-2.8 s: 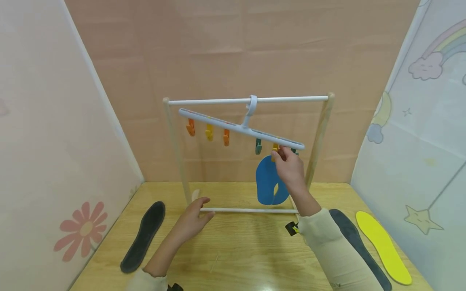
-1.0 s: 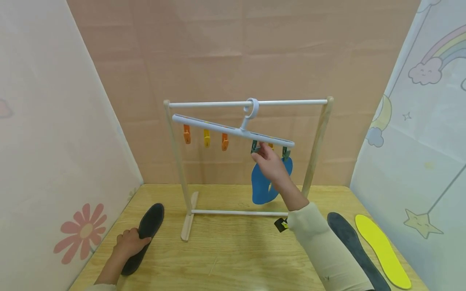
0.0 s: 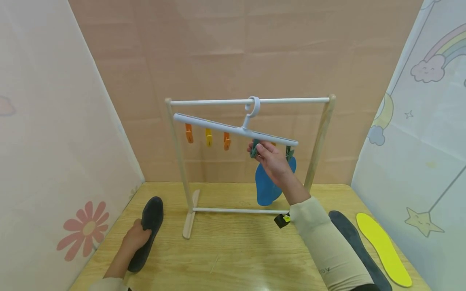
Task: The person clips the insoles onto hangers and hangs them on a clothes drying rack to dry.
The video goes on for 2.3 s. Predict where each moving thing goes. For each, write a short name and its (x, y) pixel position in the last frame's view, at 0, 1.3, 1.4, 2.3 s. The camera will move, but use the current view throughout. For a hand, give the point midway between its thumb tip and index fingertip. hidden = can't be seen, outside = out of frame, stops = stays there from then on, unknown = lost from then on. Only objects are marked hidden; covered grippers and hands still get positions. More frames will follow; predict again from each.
dark gray insole: (147, 233) (159, 229) (160, 228) hidden
left hand: (145, 228) (154, 226) (156, 226) unknown

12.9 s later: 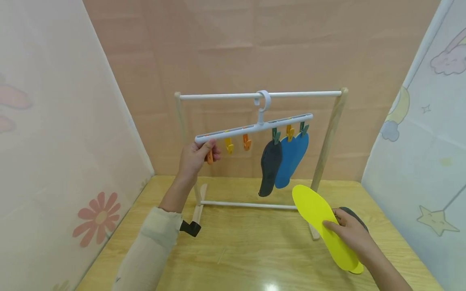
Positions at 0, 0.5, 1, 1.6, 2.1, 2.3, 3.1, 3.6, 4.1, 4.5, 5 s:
yellow insole: (325, 227) (297, 224) (279, 221) (264, 215) (252, 206) (248, 204) (241, 202) (236, 199) (230, 195) (227, 196) (223, 187)
right hand: (329, 220) (300, 218) (283, 219) (269, 212) (257, 205) (253, 203) (244, 199) (239, 197) (234, 193) (231, 193) (238, 193)

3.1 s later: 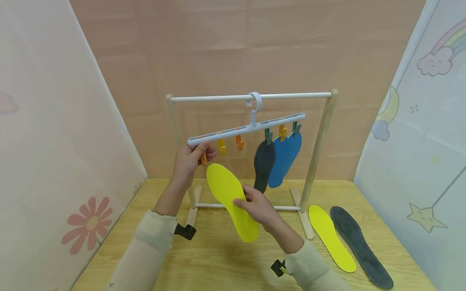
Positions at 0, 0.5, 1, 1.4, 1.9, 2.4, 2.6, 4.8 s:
yellow insole: (232, 202) (228, 200) (222, 196) (219, 197) (215, 188) (208, 181) stops
right hand: (236, 199) (232, 197) (227, 193) (224, 193) (231, 193) (263, 200) (273, 203) unknown

